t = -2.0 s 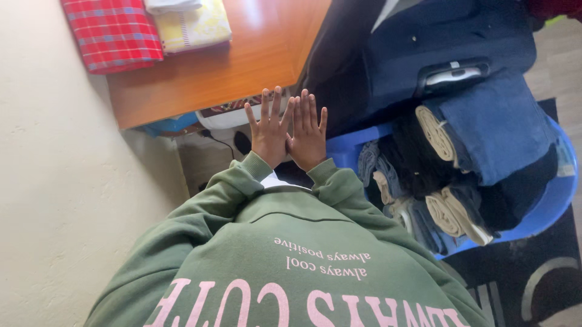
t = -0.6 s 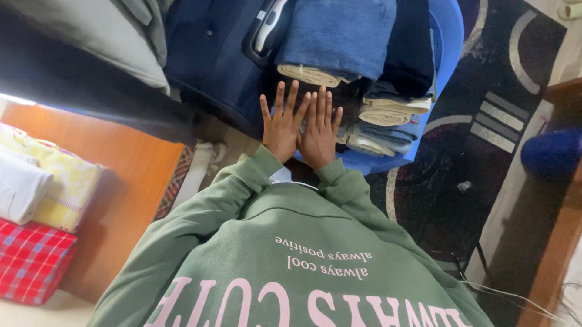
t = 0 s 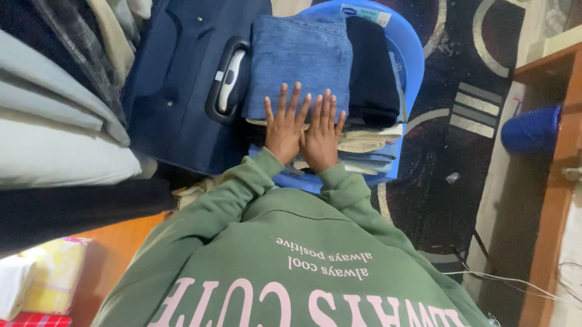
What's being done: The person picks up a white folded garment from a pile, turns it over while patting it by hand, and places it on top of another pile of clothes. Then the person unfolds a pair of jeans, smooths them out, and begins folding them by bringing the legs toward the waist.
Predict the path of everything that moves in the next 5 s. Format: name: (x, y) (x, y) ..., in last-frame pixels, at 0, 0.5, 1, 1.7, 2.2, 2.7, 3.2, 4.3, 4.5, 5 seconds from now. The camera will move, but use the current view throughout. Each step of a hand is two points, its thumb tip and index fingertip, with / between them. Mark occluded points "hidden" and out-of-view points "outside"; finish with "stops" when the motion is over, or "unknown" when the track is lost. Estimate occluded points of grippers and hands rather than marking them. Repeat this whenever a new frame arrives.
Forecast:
blue denim jeans: (300, 65) (300, 65) (300, 65) (300, 65) (312, 49) (316, 41) (317, 37) (315, 41) (319, 39) (317, 34)
left hand: (300, 125)/(309, 95) (306, 109)/(313, 79) (312, 122)/(318, 81) (322, 99)/(335, 81) (319, 92)/(338, 66) (309, 69)/(318, 43) (308, 78)/(324, 48) (317, 69)/(324, 43) (316, 69)/(324, 44) (330, 68)/(341, 52)
right hand: (300, 128)/(320, 97) (306, 104)/(333, 77) (320, 88)/(352, 70) (333, 84)/(350, 68) (348, 74)/(360, 66) (314, 84)/(345, 48) (343, 81)/(339, 54) (356, 71)/(369, 70) (352, 65)/(364, 61) (343, 61)/(358, 41)

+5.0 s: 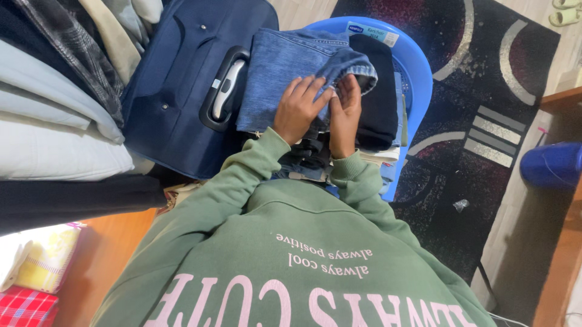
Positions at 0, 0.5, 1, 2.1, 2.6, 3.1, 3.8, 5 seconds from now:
blue denim jeans: (303, 74) (293, 73) (267, 62) (242, 52) (245, 53) (240, 62) (243, 65) (252, 80)
left hand: (319, 103)/(329, 88) (291, 85)/(289, 71) (202, 58)/(194, 47) (153, 55)/(135, 22) (169, 60)/(138, 26) (263, 93)/(255, 74) (263, 85)/(249, 63) (336, 104)/(354, 76)
right hand: (333, 95)/(348, 74) (333, 86)/(358, 72) (227, 85)/(240, 40) (185, 106)/(180, 67) (202, 99)/(210, 60) (262, 95)/(270, 68) (260, 109)/(277, 72) (345, 88)/(359, 65)

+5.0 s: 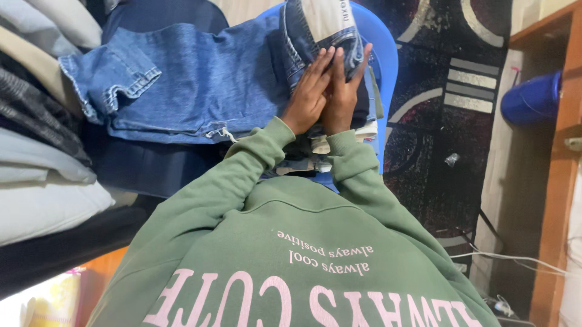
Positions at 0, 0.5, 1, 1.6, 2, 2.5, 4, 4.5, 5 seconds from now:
blue denim jeans: (232, 80) (239, 85) (240, 81) (239, 77) (242, 65) (259, 60) stops
left hand: (322, 92)/(336, 60) (341, 121)/(354, 86) (342, 124)/(349, 89) (323, 125)/(319, 89) (306, 117)/(294, 85) (288, 104)/(282, 87) (276, 103)/(275, 101) (283, 97)/(281, 90) (281, 92)/(273, 82)
right hand: (328, 75)/(339, 49) (387, 90)/(407, 64) (364, 91)/(384, 81) (340, 91)/(351, 73) (300, 92)/(305, 71) (296, 96)/(293, 76) (304, 96)/(303, 91) (302, 86)/(303, 81) (313, 93)/(310, 78)

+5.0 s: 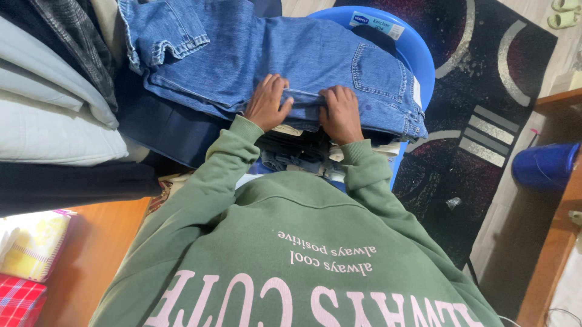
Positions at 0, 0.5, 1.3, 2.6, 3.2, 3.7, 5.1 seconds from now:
left hand: (291, 99)/(285, 88) (274, 86)/(277, 84) (257, 90)/(254, 81) (277, 106)/(276, 98) (276, 98)/(277, 94) (274, 116)/(278, 108) (257, 116)/(260, 107)
right hand: (321, 108)/(322, 93) (334, 97)/(337, 89) (337, 99)/(339, 89) (306, 113)/(304, 102) (317, 103)/(310, 92) (310, 108)/(303, 98) (316, 123)/(317, 118)

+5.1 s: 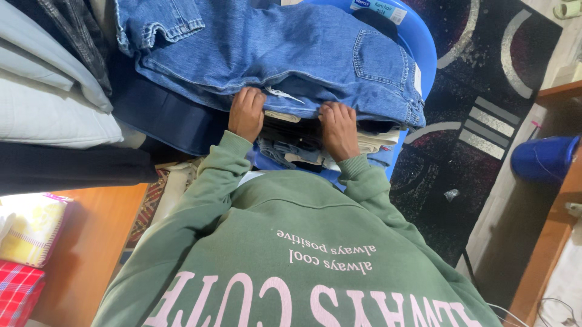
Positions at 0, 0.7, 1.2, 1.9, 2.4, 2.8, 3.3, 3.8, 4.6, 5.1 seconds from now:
blue denim jeans: (271, 53) (273, 53) (274, 53) (276, 56) (276, 59) (272, 59) (271, 61) (272, 60) (271, 61) (283, 64)
left hand: (260, 108)/(264, 98) (255, 110)/(257, 100) (254, 109)/(253, 104) (253, 118)/(256, 115) (289, 112)/(287, 106) (325, 99)/(329, 87) (326, 95)/(334, 87) (328, 98)/(336, 92) (339, 91)/(346, 86) (341, 71)/(350, 65)
right hand: (320, 116)/(321, 111) (314, 121)/(315, 113) (317, 125)/(316, 116) (320, 126)/(316, 118) (341, 122)/(342, 116) (373, 104)/(382, 85) (397, 98)/(399, 93) (402, 108)/(410, 96) (406, 110)/(408, 103) (423, 98)/(436, 82)

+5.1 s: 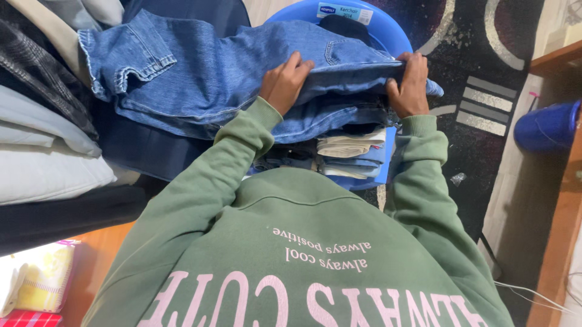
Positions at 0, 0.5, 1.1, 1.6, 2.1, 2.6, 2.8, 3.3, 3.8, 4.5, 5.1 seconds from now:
blue denim jeans: (247, 77) (246, 77) (237, 74) (234, 74) (237, 74) stops
left hand: (303, 72)/(310, 64) (313, 98)/(304, 84) (291, 110)/(298, 109) (292, 115)/(296, 108) (291, 78)/(291, 67) (291, 76)/(293, 65) (281, 78)/(296, 67) (287, 85)/(292, 78) (296, 97)/(299, 85) (296, 122)/(295, 101) (301, 130)/(300, 125)
right hand: (392, 80)/(402, 61) (406, 70)/(407, 70) (389, 96)/(393, 89) (389, 96)/(394, 88) (404, 83)/(404, 72) (410, 79)/(412, 66) (407, 83)/(422, 74) (400, 85)/(402, 80) (422, 90)/(416, 85) (421, 85)/(410, 84) (419, 86)/(415, 87)

